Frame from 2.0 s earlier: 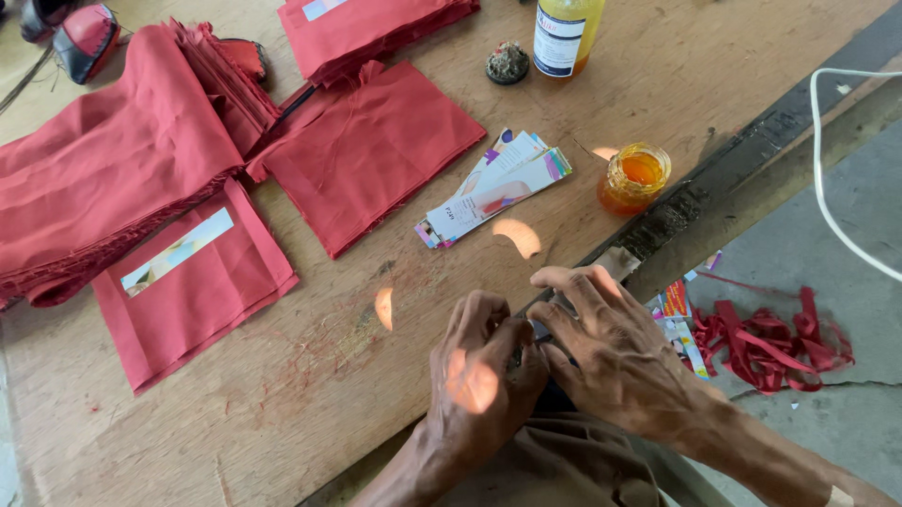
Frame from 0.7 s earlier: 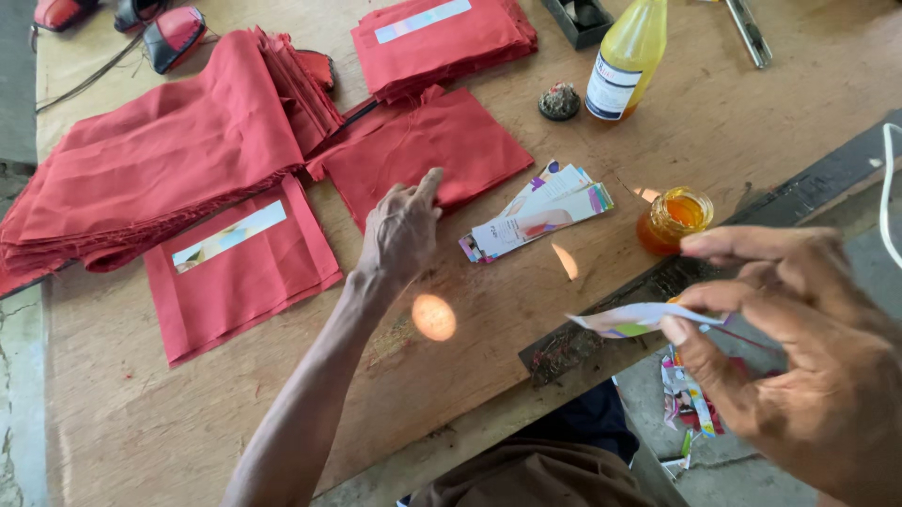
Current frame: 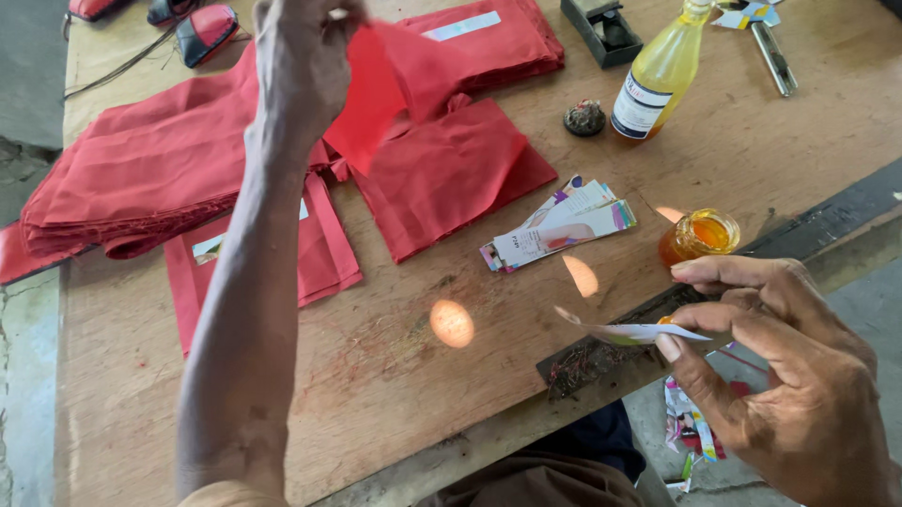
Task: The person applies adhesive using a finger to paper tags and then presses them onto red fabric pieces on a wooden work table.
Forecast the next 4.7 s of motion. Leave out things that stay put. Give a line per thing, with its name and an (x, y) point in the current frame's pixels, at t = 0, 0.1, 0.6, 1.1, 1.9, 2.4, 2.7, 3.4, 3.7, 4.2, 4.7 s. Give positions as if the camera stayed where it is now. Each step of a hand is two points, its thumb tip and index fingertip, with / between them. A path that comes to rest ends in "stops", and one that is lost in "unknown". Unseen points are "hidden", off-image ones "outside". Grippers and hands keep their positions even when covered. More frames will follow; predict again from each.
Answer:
red fabric piece: (378, 96) (371, 71) (401, 289) (401, 345) (393, 340) (413, 351) (392, 342) (377, 333) (385, 342) (389, 340) (379, 336)
paper tag with green patch: (631, 332) (633, 333) (629, 343) (598, 338) (599, 331) (579, 337) (582, 334) (564, 328) (570, 333) (576, 338) (538, 329)
left hand: (341, 29)/(354, 24) (338, 29)/(367, 21) (390, 363)/(443, 311) (346, 363)/(313, 337) (486, 408)/(473, 364) (327, 331)/(306, 307) (299, 322)/(249, 279) (452, 397)/(441, 351) (468, 375)/(467, 331) (489, 392)/(470, 346) (446, 365)/(439, 362)
right hand: (671, 342)/(682, 317) (665, 337)/(675, 313) (676, 349)/(697, 332) (638, 342)/(655, 329) (637, 334)/(653, 319) (619, 337)/(634, 325) (617, 332)/(633, 320) (603, 328)/(617, 313) (609, 333)/(623, 316) (620, 340)/(632, 327) (599, 325)/(606, 297)

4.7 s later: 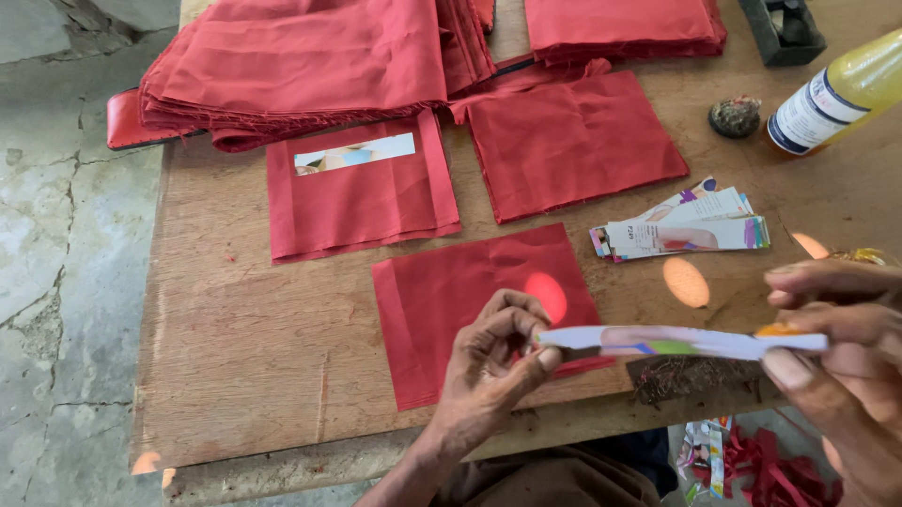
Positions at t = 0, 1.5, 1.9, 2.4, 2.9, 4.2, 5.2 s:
paper tag with green patch: (679, 342) (476, 271) (479, 266) (478, 268) (483, 267) (472, 271) (477, 263)
left hand: (561, 353)/(547, 346) (420, 292)/(412, 293) (416, 287)/(385, 246) (421, 296)/(366, 235) (362, 274)/(325, 234) (416, 280)/(346, 226) (450, 317)/(424, 260)
right hand: (769, 358)/(784, 329) (532, 260)/(544, 259) (607, 206)/(603, 171) (570, 282)/(559, 229) (580, 273)/(589, 221) (521, 304)/(530, 236) (479, 304)/(474, 236)

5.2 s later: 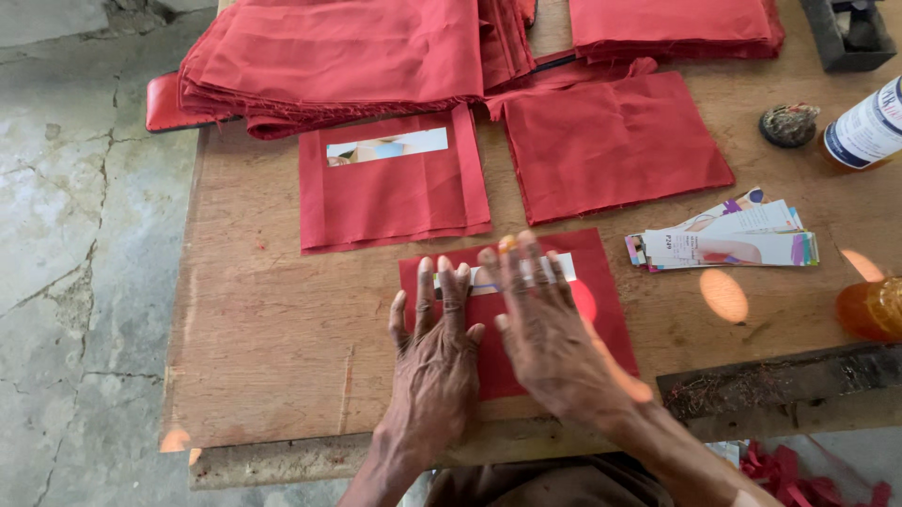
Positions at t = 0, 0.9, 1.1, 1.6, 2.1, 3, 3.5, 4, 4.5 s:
red fabric piece: (505, 321) (515, 352) (485, 352) (457, 285) (558, 271) (406, 174) (395, 191) stops
paper tag with green patch: (500, 275) hidden hidden (472, 259) (439, 206) (386, 120) (388, 155) stops
left hand: (469, 329)/(445, 270) (464, 332)/(377, 233) (474, 316)/(371, 190) (383, 280)/(274, 195) (566, 267)/(504, 98) (282, 165)/(189, 65) (324, 172)/(248, 99) (319, 183)/(228, 91) (341, 248)/(304, 150)
right hand: (500, 317)/(498, 246) (500, 320)/(459, 210) (482, 324)/(443, 181) (576, 249)/(592, 129) (573, 266)/(597, 129) (497, 115)/outside (454, 153)/(480, 76) (464, 189)/(439, 128) (469, 205)/(442, 141)

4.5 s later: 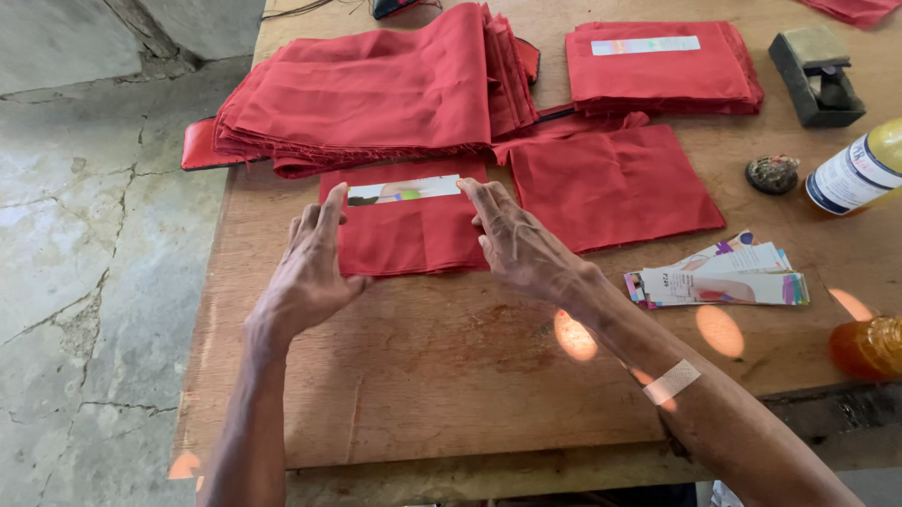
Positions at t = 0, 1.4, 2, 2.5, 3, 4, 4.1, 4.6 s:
paper tag with orange and teal print: (719, 287) (746, 291) (740, 263) (839, 328) (821, 408) (810, 434) (809, 434) (797, 428)
left hand: (362, 276)/(335, 185) (682, 287)/(685, 263) (657, 256)/(675, 238) (760, 351)/(784, 340) (754, 414)/(770, 399) (761, 440)/(773, 431) (758, 439)/(773, 430) (717, 427)/(736, 412)
right hand: (484, 238)/(461, 180) (820, 381)/(853, 292) outside outside outside outside/(882, 419) outside/(877, 415) outside/(796, 419)

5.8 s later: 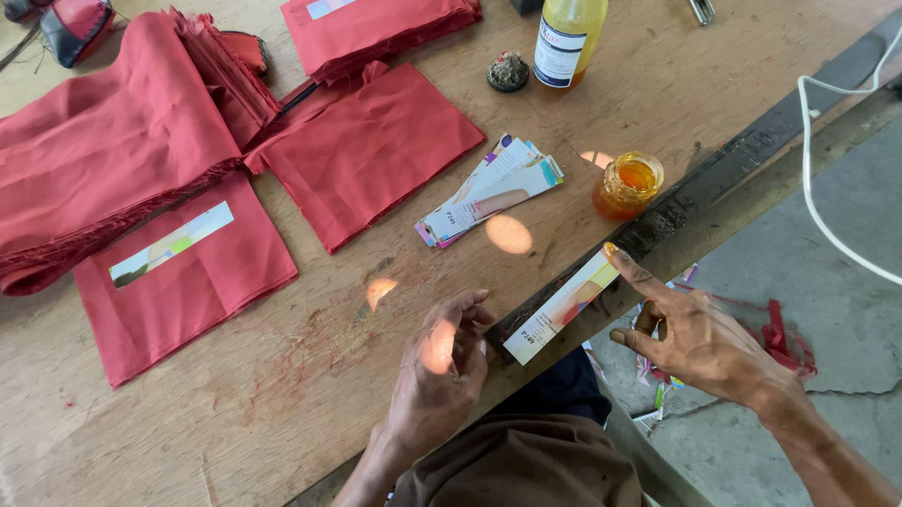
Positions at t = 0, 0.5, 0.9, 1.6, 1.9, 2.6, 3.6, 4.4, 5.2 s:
red fabric piece: (369, 155) (369, 155) (369, 155) (369, 155) (369, 155) (369, 155) (377, 130) (296, 201) (356, 340)
paper tag with orange and teal print: (564, 306) (562, 299) (562, 299) (567, 303) (570, 303) (597, 286) (536, 335) (571, 313) (536, 319)
left hand: (480, 345)/(481, 294) (471, 340)/(469, 291) (456, 343)/(450, 307) (527, 368)/(532, 341) (523, 362)/(522, 354) (508, 365)/(505, 325) (372, 180)/(379, 142) (307, 269)/(344, 237) (356, 466)/(372, 410)
right hand: (610, 340)/(614, 237) (564, 393)/(525, 308) (567, 392)/(523, 315) (646, 320)/(618, 249) (604, 340)/(613, 265) (589, 312)/(592, 293) (556, 355)/(560, 335) (594, 335)/(594, 305) (548, 340)/(541, 317)

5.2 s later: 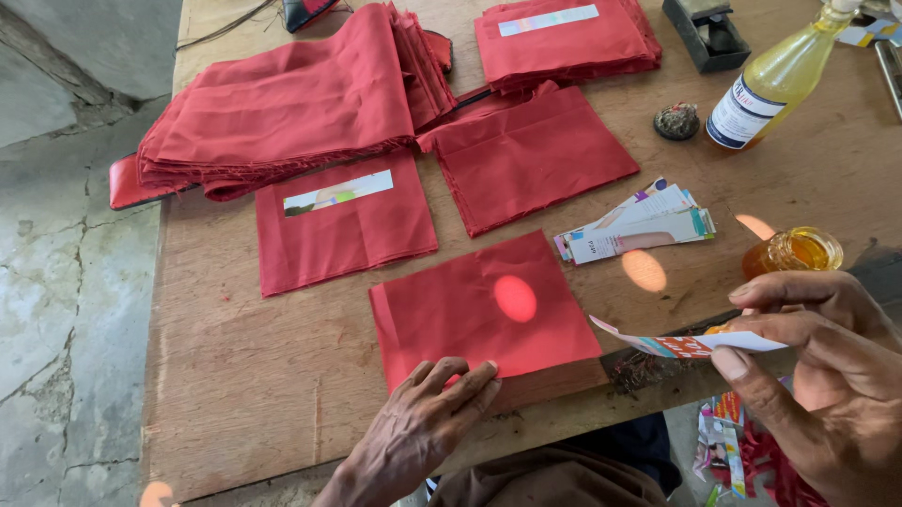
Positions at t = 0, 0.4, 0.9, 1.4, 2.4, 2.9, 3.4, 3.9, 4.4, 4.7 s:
paper tag with orange and teal print: (684, 342) (634, 343) (597, 315) (467, 268) (461, 281) stops
left hand: (467, 423)/(496, 377) (485, 397)/(475, 389) (522, 349)/(515, 350) (408, 283)/(397, 291) (417, 291)/(404, 296) (412, 291)/(383, 263) (372, 286)/(345, 251) (387, 297)/(340, 254) (386, 298)/(340, 257) (379, 293)/(338, 255)
right hand: (727, 357)/(726, 333) (669, 369)/(669, 322) (647, 304)/(641, 286) (522, 258)/(532, 254) (508, 265)/(520, 258) (583, 212)/(569, 170) (557, 262)/(540, 223) (555, 276)/(531, 217) (559, 275)/(537, 216) (563, 264)/(549, 215)

